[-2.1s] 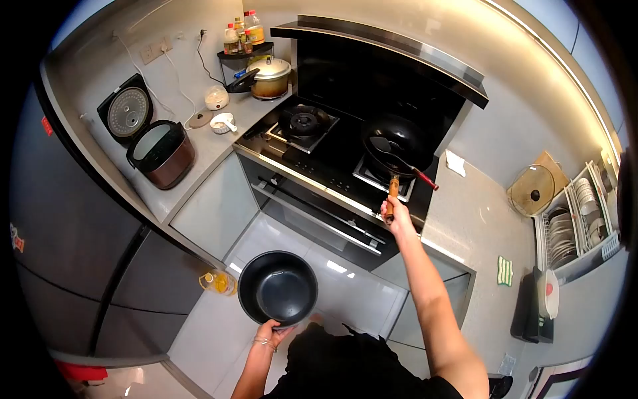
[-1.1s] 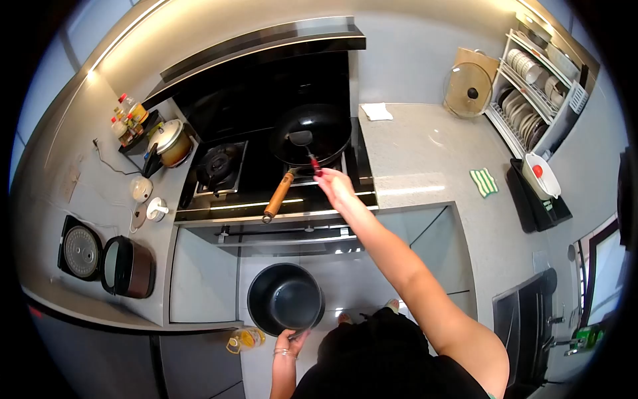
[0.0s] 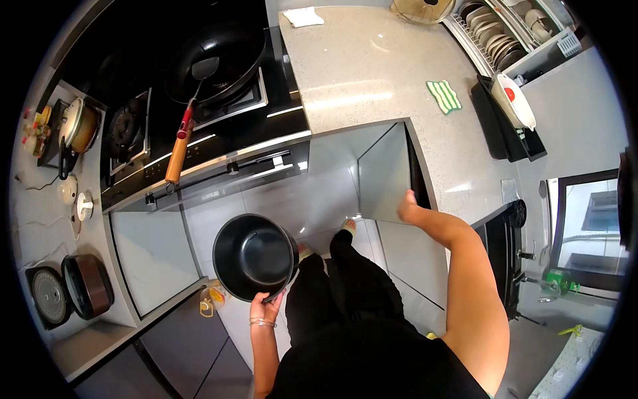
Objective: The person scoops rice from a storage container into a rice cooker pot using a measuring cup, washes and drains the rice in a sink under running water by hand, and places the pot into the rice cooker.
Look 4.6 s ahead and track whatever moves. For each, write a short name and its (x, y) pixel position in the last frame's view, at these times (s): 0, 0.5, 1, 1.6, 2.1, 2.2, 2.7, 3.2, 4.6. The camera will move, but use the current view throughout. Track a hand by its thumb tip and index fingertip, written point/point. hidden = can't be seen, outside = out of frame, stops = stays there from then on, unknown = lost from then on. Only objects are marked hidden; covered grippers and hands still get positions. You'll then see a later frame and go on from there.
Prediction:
black rice cooker inner pot: (255, 257) (274, 249) (298, 240) (307, 234) (295, 245) (293, 248) (293, 246) (300, 235) (295, 242)
gray cabinet door: (385, 175) (365, 150) (342, 146) stops
round orange lid: hidden (412, 165) (412, 165) (420, 166) (396, 179) (395, 180) (395, 182) (379, 188) (396, 179)
rice bucket with orange rim: hidden (402, 168) (402, 168) (409, 172) (378, 182) (377, 183) (380, 182) (374, 192) (380, 182)
left hand: (266, 294)/(275, 285) (278, 284)/(282, 278) (304, 266)/(309, 267) (314, 252)/(315, 254) (299, 266)/(300, 268) (296, 269)/(297, 270) (295, 269)/(297, 269) (301, 257)/(303, 257) (296, 261)/(297, 263)
right hand: (408, 216)/(408, 212) (340, 171)/(336, 166) (393, 192)/(389, 192) (409, 175)/(401, 171) (385, 197)/(381, 195) (386, 198)/(381, 196) (383, 199)/(377, 198) (360, 206)/(360, 203) (388, 193)/(383, 191)

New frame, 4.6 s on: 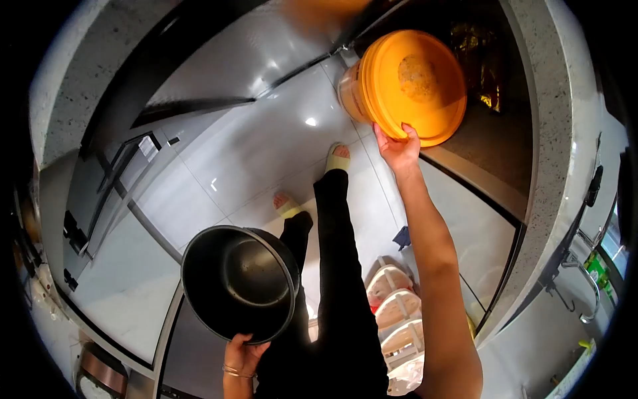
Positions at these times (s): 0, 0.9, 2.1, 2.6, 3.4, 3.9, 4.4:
black rice cooker inner pot: (239, 284) (245, 296) (241, 303) (264, 228) (277, 200) (276, 198) (286, 193)
round orange lid: (416, 88) (443, 74) hidden hidden hidden hidden hidden
rice bucket with orange rim: (382, 92) (417, 75) stops
clear measuring cup: hidden hidden (408, 76) (408, 76) (407, 73) (414, 59) (402, 61)
left hand: (249, 333)/(254, 321) (260, 349)/(266, 337) (260, 357)/(266, 340) (279, 288)/(283, 272) (292, 257)/(293, 245) (290, 254)/(289, 241) (294, 246)/(296, 236)
right hand: (405, 122)/(393, 116) (449, 113)/(443, 112) (383, 131)/(372, 127) (396, 89)/(400, 89) (400, 78)/(397, 74) (404, 81)/(400, 74) (392, 77)/(390, 68)

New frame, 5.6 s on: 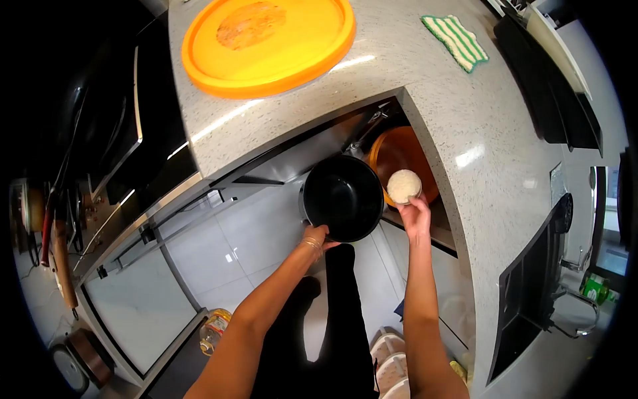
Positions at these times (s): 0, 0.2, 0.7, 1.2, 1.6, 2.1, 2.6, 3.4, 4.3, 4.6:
black rice cooker inner pot: (343, 199) (342, 205) (327, 216) (328, 217) (318, 219) (317, 215) (321, 210) (344, 198) (320, 225) (306, 240)
clear measuring cup: (404, 187) (368, 203) (345, 213) (413, 185) (395, 162) (393, 159) (388, 162) (392, 183) (400, 178) hidden
left hand: (329, 228)/(328, 226) (326, 237)/(320, 227) (316, 252)/(303, 237) (314, 250)/(305, 240) (307, 252)/(306, 244) (309, 244)/(308, 239) (311, 241)/(313, 239) (330, 228)/(330, 225) (309, 257)/(310, 251) (296, 271)/(299, 267)
right hand: (412, 198)/(412, 180) (371, 213)/(389, 190) (344, 233)/(349, 208) (422, 195)/(417, 190) (393, 170)/(397, 167) (387, 178)/(385, 171) (385, 174)/(384, 166) (393, 194)/(409, 176) (401, 182)/(411, 176) (409, 178)/(412, 174)

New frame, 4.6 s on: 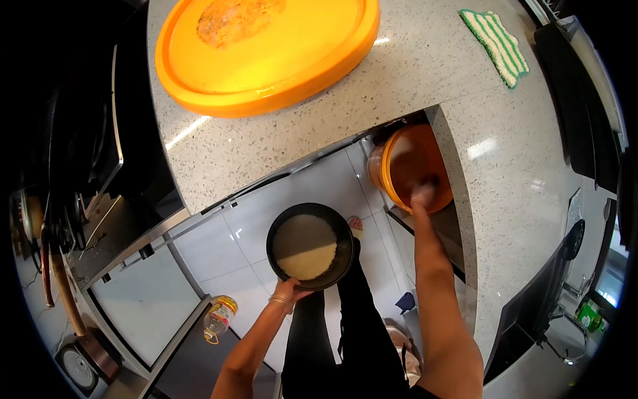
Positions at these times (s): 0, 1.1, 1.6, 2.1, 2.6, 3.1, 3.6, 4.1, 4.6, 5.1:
black rice cooker inner pot: (310, 246) (268, 313) (254, 319) (264, 301) (295, 279) (302, 269) (292, 283) (289, 291) (230, 349) (210, 362)
gray cabinet door: (299, 166) (299, 166) (299, 166) (299, 166) (299, 166) (299, 166) (299, 166) (299, 166) (295, 177) (380, 233)
round orange lid: (266, 42) (249, 20) (306, 258) (424, 178) (421, 167) (420, 167) (419, 166) (433, 154) stops
rice bucket with orange rim: (412, 169) (412, 169) (412, 169) (412, 169) (412, 169) (412, 169) (400, 167) (419, 151) stops
left hand: (299, 279)/(302, 274) (262, 337)/(268, 329) (254, 344)/(259, 335) (263, 334)/(269, 327) (292, 319)/(298, 312) (293, 310)/(295, 298) (281, 322)/(284, 312) (281, 330)/(284, 320) (239, 378)/(243, 366) (218, 380)/(221, 367)
right hand: (423, 179)/(426, 174) (226, 133)/(225, 98) (326, 345)/(321, 343) (409, 210)/(410, 194) (406, 174)/(410, 170) (412, 163)/(414, 166) (407, 189)/(398, 186) (383, 184)/(378, 182) (233, 231)/(224, 210) (352, 315)/(356, 302)

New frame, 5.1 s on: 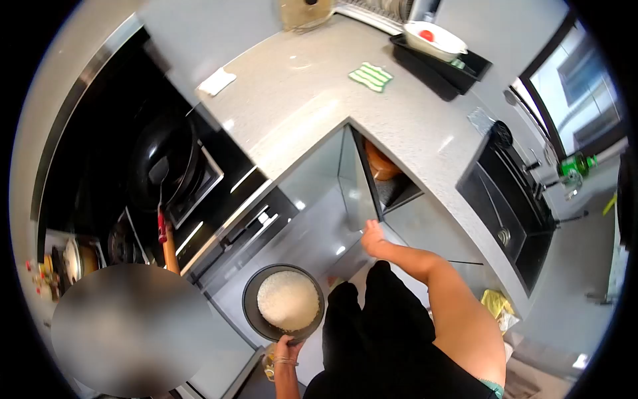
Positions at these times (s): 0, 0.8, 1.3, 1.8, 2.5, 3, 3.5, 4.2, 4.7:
black rice cooker inner pot: (284, 303) (458, 210) (526, 179) (514, 205) (513, 199) (512, 195) (516, 196) (512, 205) (507, 207)
gray cabinet door: (357, 182) (382, 163) stops
chrome gooseneck faucet: (565, 181) (565, 181) (565, 181) (567, 179) (576, 173) stops
left hand: (291, 337)/(292, 329) (415, 264)/(413, 257) (496, 189)/(494, 190) (496, 204)/(491, 202) (494, 171)/(499, 162) (490, 199)/(479, 194) (494, 180)/(494, 174) (492, 213)/(484, 203) (484, 213)/(476, 202)
right hand: (370, 243)/(369, 237) (434, 234)/(425, 232) (540, 221)/(537, 218) (560, 196)/(565, 185) (542, 200)/(547, 193) (482, 210)/(479, 206) (482, 231)/(479, 226) (482, 222)/(480, 221) (485, 225)/(479, 221)

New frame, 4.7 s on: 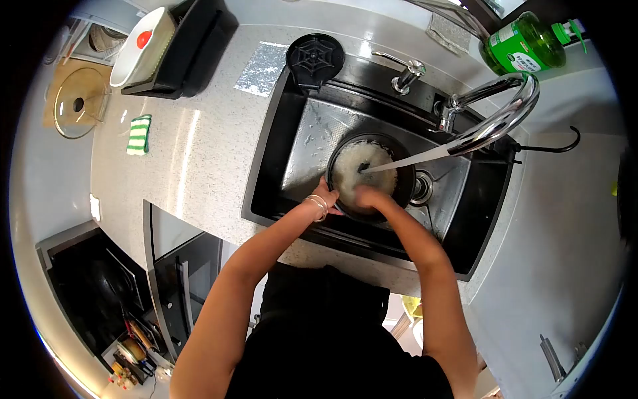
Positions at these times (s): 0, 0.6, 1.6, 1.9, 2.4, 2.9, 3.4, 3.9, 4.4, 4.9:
left hand: (338, 194)/(328, 176) (336, 194)/(325, 174) (335, 191)/(322, 173) (332, 191)/(319, 173) stops
right hand: (359, 197)/(353, 191) (342, 185)/(339, 179) (354, 195)/(347, 185) (369, 169)/(367, 157) (366, 165)/(369, 153) (338, 206)/(334, 198) (363, 161)/(358, 149) (339, 204)/(334, 194) (358, 162)/(358, 148) (342, 205)/(338, 200)

